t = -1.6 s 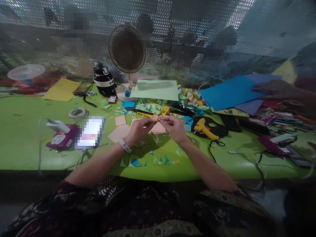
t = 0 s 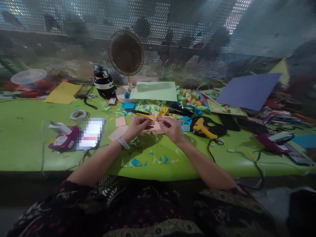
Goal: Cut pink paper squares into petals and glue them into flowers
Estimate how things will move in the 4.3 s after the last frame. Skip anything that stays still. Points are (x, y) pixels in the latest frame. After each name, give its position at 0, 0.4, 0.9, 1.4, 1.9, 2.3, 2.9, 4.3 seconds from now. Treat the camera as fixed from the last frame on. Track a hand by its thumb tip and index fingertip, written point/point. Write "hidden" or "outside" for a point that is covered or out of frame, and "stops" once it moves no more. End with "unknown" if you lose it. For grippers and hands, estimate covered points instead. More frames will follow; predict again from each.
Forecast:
pink paper flower piece: (155, 118) (154, 119) (153, 121) (155, 117) (162, 110) (166, 106) stops
right hand: (160, 122)/(157, 120) (159, 120)/(159, 120) (158, 121)/(158, 125) (161, 119)/(162, 121) (166, 113)/(166, 116) (168, 112)/(167, 116) (157, 130)/(154, 127) (156, 132)/(154, 126)

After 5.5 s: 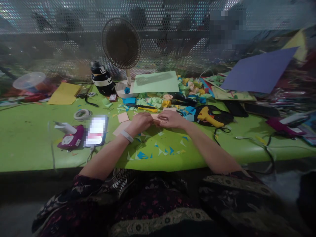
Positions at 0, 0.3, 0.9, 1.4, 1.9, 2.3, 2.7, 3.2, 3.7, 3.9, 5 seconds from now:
pink paper square: (155, 118) (155, 118) (157, 119) (158, 117) (154, 113) (154, 112) (155, 113) (156, 113) stops
left hand: (150, 122)/(152, 123) (150, 121)/(151, 123) (150, 118)/(151, 120) (149, 115)/(151, 116) (150, 105)/(156, 112) (150, 106)/(157, 110) (155, 114)/(157, 115) (156, 113)/(157, 115) (156, 114)/(158, 115) (156, 114)/(157, 115) (155, 111)/(156, 106)
right hand: (159, 125)/(157, 121) (160, 124)/(158, 122) (163, 121)/(163, 118) (167, 118)/(162, 108) (162, 114)/(157, 114) (158, 113)/(159, 115) (158, 113)/(159, 114) (158, 114)/(160, 115) (158, 114)/(160, 114) (158, 114)/(160, 115) (158, 112)/(159, 119)

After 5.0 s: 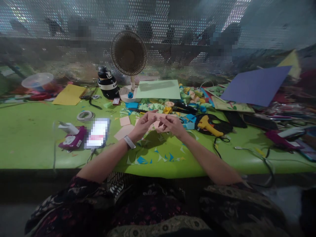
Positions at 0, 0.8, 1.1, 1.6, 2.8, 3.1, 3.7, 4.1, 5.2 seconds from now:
left hand: (157, 117)/(158, 112) (158, 119)/(155, 112) (158, 120)/(154, 113) (157, 120)/(153, 111) (153, 112)/(152, 115) (153, 114)/(151, 117) (156, 118)/(152, 123) (160, 121)/(159, 122) (160, 121)/(161, 122)
right hand: (160, 118)/(161, 125) (160, 121)/(160, 121) (159, 122)/(160, 124) (163, 122)/(163, 124) (158, 125)/(157, 125) (163, 122)/(159, 114) (160, 124)/(156, 124) (160, 120)/(162, 122) (161, 120)/(163, 122)

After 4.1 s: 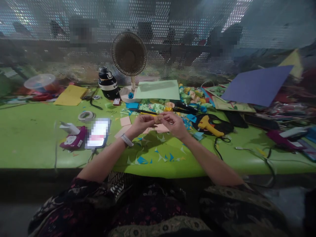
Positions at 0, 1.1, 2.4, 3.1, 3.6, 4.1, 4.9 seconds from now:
pink paper square: (158, 119) (160, 120) (160, 122) (159, 123) (157, 123) (164, 115) (153, 115)
left hand: (160, 121)/(159, 122) (160, 121)/(161, 122) (163, 125)/(161, 127) (162, 126)/(160, 129) (161, 128)/(159, 130) (155, 120)/(155, 122) (154, 114)/(151, 119)
right hand: (160, 120)/(162, 122) (161, 120)/(163, 122) (160, 120)/(163, 122) (158, 123)/(164, 128) (158, 124)/(163, 129) (164, 116)/(169, 122) (177, 121)/(179, 119)

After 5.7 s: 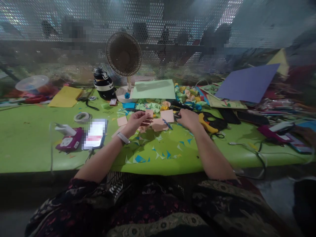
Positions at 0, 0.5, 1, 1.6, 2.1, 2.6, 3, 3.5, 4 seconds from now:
pink paper square: (149, 115) (145, 107) (146, 109) (147, 109) (147, 110) (147, 110) (147, 110) (148, 111) (149, 112)
dark-handled scissors: (176, 116) (166, 118) (158, 118) stops
left hand: (151, 114)/(149, 117) (147, 108)/(144, 113) (149, 109)/(147, 114) stops
right hand: (179, 120)/(180, 116) (160, 117)/(165, 117) (155, 124)/(159, 125) (155, 125)/(159, 125) (155, 123)/(160, 124) (154, 122)/(160, 125) stops

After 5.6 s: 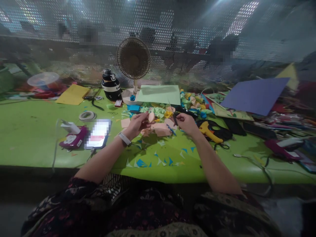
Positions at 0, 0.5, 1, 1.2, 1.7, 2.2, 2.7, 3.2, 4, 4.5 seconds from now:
pink paper square: (151, 117) (149, 120) (150, 121) (151, 120) (159, 119) (146, 112) (146, 127) (145, 128) (143, 125) (151, 119)
dark-handled scissors: (174, 116) (179, 120) (179, 120) (180, 121) (181, 122) stops
pink paper offcut: hidden hidden hidden hidden hidden (163, 136) (160, 145) stops
left hand: (150, 112)/(149, 116) (150, 114)/(152, 116) (149, 120)/(152, 116) (153, 117)/(157, 113) (160, 124)/(159, 118) (149, 113)/(149, 110) (144, 128)/(142, 125) (144, 127)/(142, 123) (142, 121)/(142, 119) (150, 120)/(148, 114)
right hand: (169, 119)/(175, 122) (178, 124)/(182, 125) (181, 124)/(183, 125) (168, 120)/(171, 123) (162, 122)/(163, 124) (158, 132)/(162, 135) (157, 132)/(158, 132) unknown

